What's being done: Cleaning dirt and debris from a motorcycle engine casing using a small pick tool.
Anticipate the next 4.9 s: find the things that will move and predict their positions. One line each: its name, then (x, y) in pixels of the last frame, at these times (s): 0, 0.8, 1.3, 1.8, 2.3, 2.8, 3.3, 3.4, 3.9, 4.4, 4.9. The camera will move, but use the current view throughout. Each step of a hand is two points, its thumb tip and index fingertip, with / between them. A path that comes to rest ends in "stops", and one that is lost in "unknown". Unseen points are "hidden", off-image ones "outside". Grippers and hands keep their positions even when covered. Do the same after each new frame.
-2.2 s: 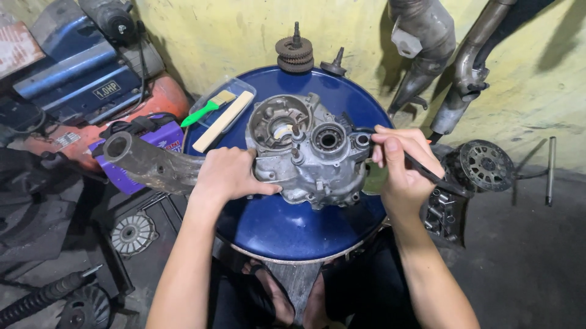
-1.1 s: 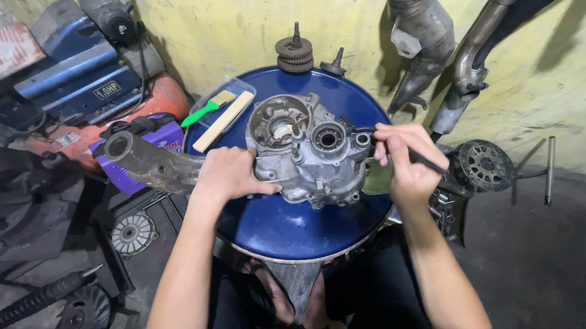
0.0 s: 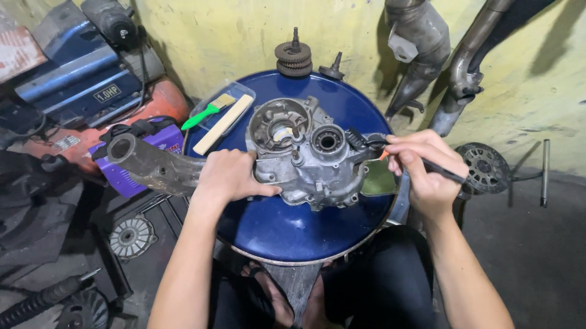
small black wire brush: (405, 154) (385, 121) (391, 122) (395, 124) (359, 111) (376, 109) (391, 117) (389, 120) (398, 143) (379, 112) (382, 115)
right hand: (401, 147)/(389, 149) (379, 112)/(367, 121) (389, 113)/(375, 121) (396, 115)/(381, 123) (357, 103)/(346, 111) (378, 96)/(369, 106) (426, 102)/(388, 107) (422, 116)/(392, 112) (411, 149)/(390, 127) (392, 115)/(370, 110) (376, 118)/(368, 113)

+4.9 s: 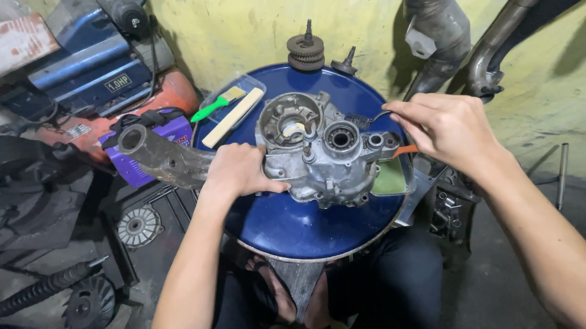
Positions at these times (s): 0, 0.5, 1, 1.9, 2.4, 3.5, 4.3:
small black wire brush: (399, 112) (384, 108) (365, 108) (401, 112) (382, 107) (394, 105) (377, 102)
right hand: (393, 115)/(385, 110) (375, 109)/(368, 109) (352, 106)/(344, 107) (393, 115)/(386, 111) (370, 105)/(363, 104) (383, 108)/(378, 104) (367, 104)/(358, 102)

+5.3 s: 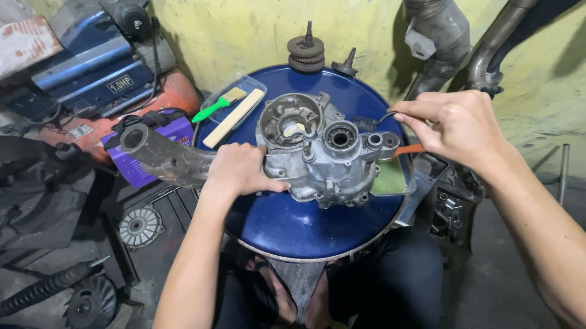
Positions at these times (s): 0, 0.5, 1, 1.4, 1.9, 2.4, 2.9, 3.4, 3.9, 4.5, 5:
small black wire brush: (407, 113) (374, 105) (390, 106) (404, 112) (370, 104) (385, 105) (402, 114) (370, 108) (399, 118) (387, 111) (371, 104)
right hand: (396, 117)/(392, 108) (364, 106)/(357, 103) (379, 109)/(376, 105) (395, 112)/(392, 108) (360, 104)/(353, 103) (374, 107)/(371, 105) (392, 115)/(388, 113) (360, 110)/(352, 106) (393, 118)/(387, 114) (378, 110)/(370, 107) (362, 106)/(353, 101)

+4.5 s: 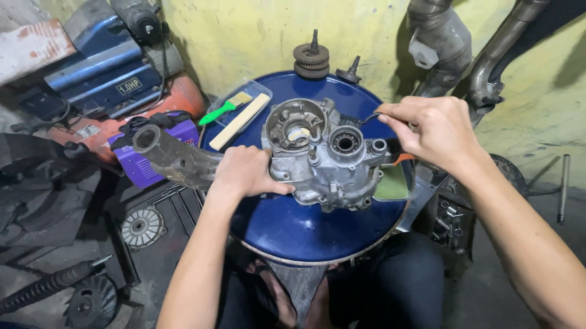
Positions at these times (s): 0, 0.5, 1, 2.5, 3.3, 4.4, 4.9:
small black wire brush: (392, 117) (376, 110) (408, 126) (377, 115) (406, 137) (403, 162) (405, 170)
right hand: (383, 116)/(375, 113) (367, 112)/(358, 108) (401, 125)/(393, 121) (367, 117)/(357, 114) (399, 133)/(397, 128) (428, 155)/(406, 164) (408, 207)/(398, 160)

